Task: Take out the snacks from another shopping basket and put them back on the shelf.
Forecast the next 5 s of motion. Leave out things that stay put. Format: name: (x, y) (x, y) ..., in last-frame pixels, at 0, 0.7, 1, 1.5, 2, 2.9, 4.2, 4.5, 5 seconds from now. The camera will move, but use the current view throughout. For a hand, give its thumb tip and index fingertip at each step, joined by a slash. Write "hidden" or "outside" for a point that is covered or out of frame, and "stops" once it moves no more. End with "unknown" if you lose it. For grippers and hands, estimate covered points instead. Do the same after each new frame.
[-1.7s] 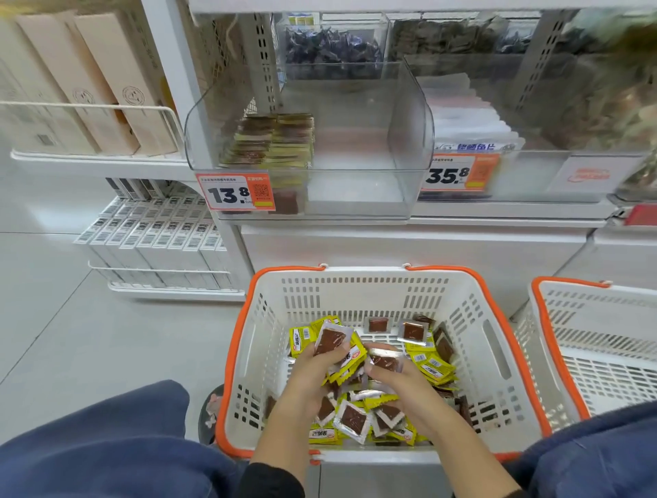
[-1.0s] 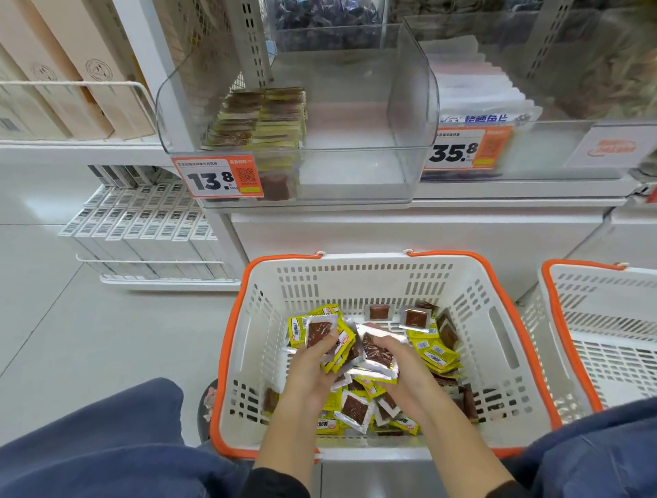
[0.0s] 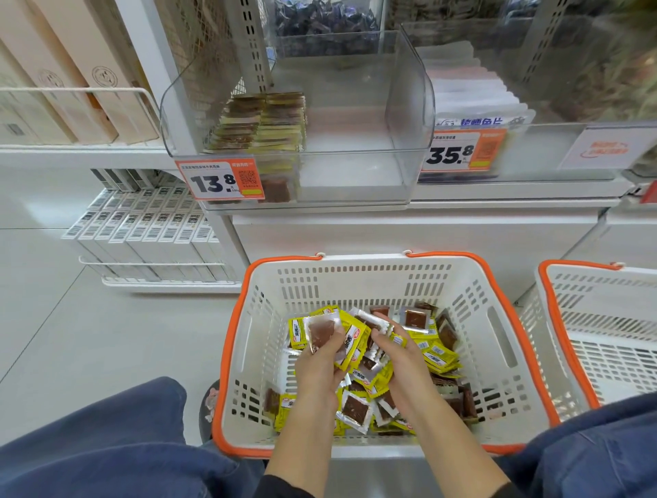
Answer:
stack of small snack packets: (351, 339) (382, 327) (386, 325) (361, 316) (389, 319) (366, 330) (350, 336) (361, 341) (361, 348)
left hand: (343, 328)/(340, 335) (361, 354)/(383, 320) (361, 364)/(393, 329) (343, 307)/(341, 310) (371, 357)/(390, 337) (362, 322)/(362, 314) (327, 325)/(337, 321) (354, 336)/(358, 329) (362, 337)/(379, 342)
right hand: (368, 333)/(369, 317) (403, 309)/(392, 304) (396, 316)/(393, 305) (386, 317)/(389, 306) (401, 306)/(390, 301) (383, 321)/(378, 300) (371, 342)/(371, 316) (388, 339)/(371, 330) (370, 329)/(355, 325)

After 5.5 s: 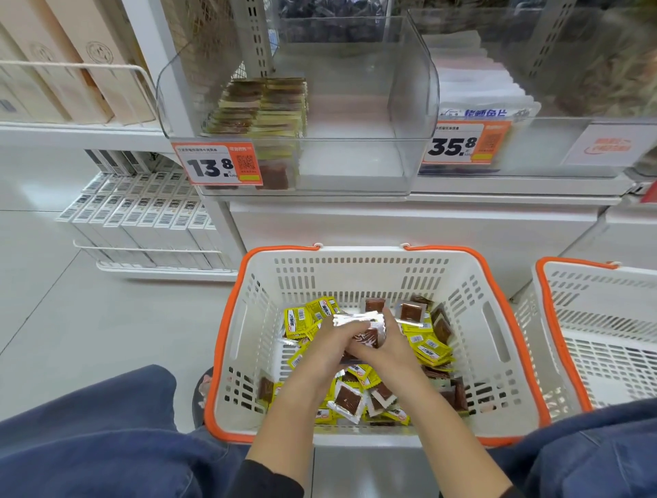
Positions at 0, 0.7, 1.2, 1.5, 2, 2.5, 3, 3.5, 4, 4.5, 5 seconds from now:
stack of small snack packets: (360, 330) (345, 261) (332, 74) (327, 115) (325, 100) (330, 104) (331, 106) (329, 105) (323, 98) stops
left hand: (371, 322)/(350, 314) (348, 248)/(348, 228) (273, 103)/(255, 109) (280, 116)/(262, 100) (284, 122)/(269, 106) (283, 122)/(270, 106) (284, 122)/(271, 106) (284, 122)/(271, 108) (283, 120)/(272, 107) (283, 121)/(270, 111) (250, 117)/(260, 105)
right hand: (343, 335)/(380, 300) (335, 281)/(337, 241) (317, 95)/(339, 57) (318, 136)/(324, 104) (318, 114)/(327, 83) (320, 109)/(341, 94) (327, 109)/(334, 103) (319, 100)/(331, 101) (326, 76)/(327, 90) (314, 65)/(317, 115) (296, 90)/(315, 142)

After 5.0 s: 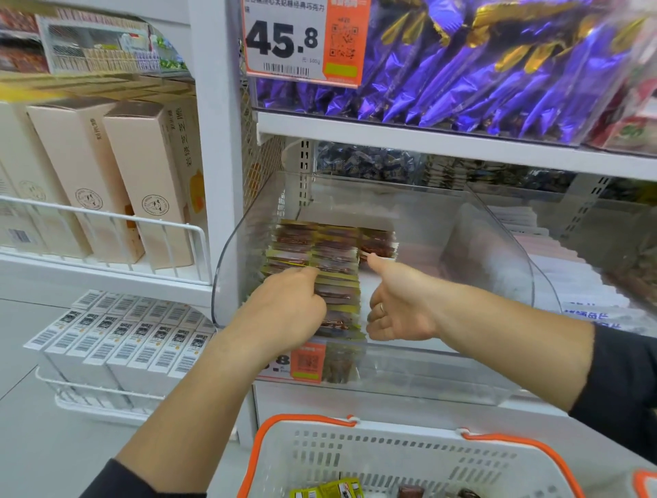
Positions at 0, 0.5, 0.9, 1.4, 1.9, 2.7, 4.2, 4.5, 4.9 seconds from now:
left hand: (313, 291)/(320, 269) (313, 285)/(317, 256) (387, 437)/(400, 423) outside outside outside outside outside outside
right hand: (363, 257)/(369, 304) (358, 282)/(372, 312) (458, 421)/(437, 410) outside outside outside outside outside outside

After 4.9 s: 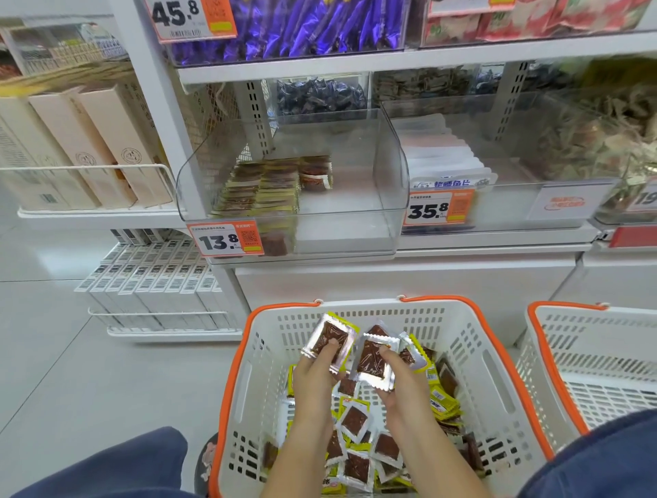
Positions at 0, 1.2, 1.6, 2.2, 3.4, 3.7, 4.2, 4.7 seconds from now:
stack of small snack packets: (359, 352) (370, 358) (367, 362) (372, 359) (347, 357) (353, 356) (356, 363) (352, 358)
left hand: (338, 346)/(338, 339) (342, 334)/(352, 336) (358, 354)/(357, 345) (358, 366)/(359, 364) (318, 341)/(329, 338) (321, 346)/(314, 348) (345, 341)/(319, 339) (330, 336)/(334, 335)
right hand: (377, 345)/(393, 343) (370, 353)/(383, 347) (383, 350)/(367, 344) (384, 345)/(388, 344) (375, 355)/(367, 354) (361, 344)/(367, 335) (388, 341)/(395, 329) (340, 361)/(361, 328)

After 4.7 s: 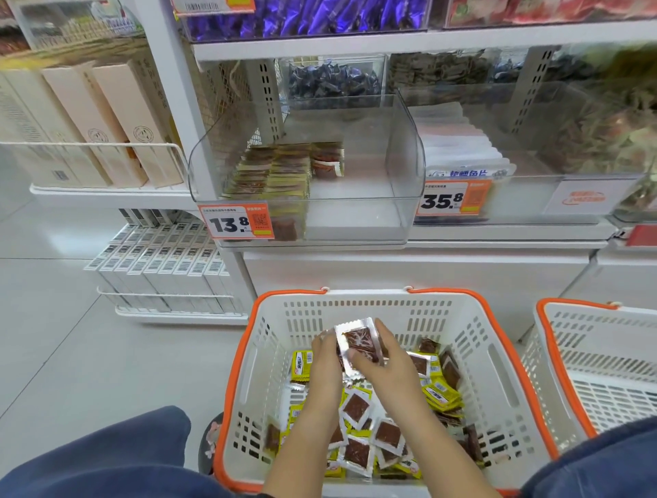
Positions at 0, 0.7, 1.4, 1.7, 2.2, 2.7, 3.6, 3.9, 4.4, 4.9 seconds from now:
stack of small snack packets: (359, 345) (351, 354) (341, 154) (330, 178) (335, 173) (326, 173) stops
left hand: (338, 323)/(341, 323) (352, 336)/(369, 340) (289, 171)/(270, 163) (291, 185)/(278, 187) (289, 183)/(280, 185) (289, 181)/(281, 182) (288, 181)/(281, 182) (293, 164)/(298, 164) (320, 381)/(308, 386) (322, 435)/(310, 385)
right hand: (347, 348)/(368, 316) (348, 341)/(345, 325) (333, 175)/(341, 149) (322, 189)/(328, 160) (331, 183)/(346, 170) (332, 183)/(325, 168) (321, 180)/(348, 164) (329, 138)/(331, 141) (369, 360)/(379, 372) (372, 453)/(370, 403)

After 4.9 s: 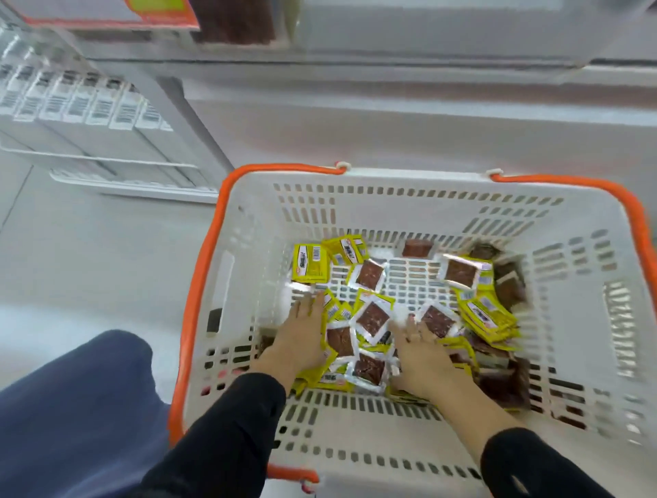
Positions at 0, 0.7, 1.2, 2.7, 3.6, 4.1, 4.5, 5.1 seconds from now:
bunch of yellow snack packets: hidden hidden (334, 355) (378, 348) (385, 326) (412, 386) (377, 345) (325, 293)
bunch of brown and silver snack packets: hidden hidden (414, 331) (482, 359) (467, 325) (478, 361) (459, 343) (466, 337)
left hand: (329, 346)/(317, 287) (344, 359)/(335, 314) (337, 366)/(345, 345) (399, 358)/(389, 306) (399, 332)/(395, 280) (429, 389)/(412, 327) (381, 332)/(386, 313) (313, 278)/(324, 270)
right hand: (388, 371)/(391, 314) (381, 325)/(353, 286) (393, 342)/(405, 333) (469, 340)/(468, 345) (485, 312)/(486, 278) (471, 321)/(449, 280) (468, 314)/(459, 276) (507, 314)/(483, 299)

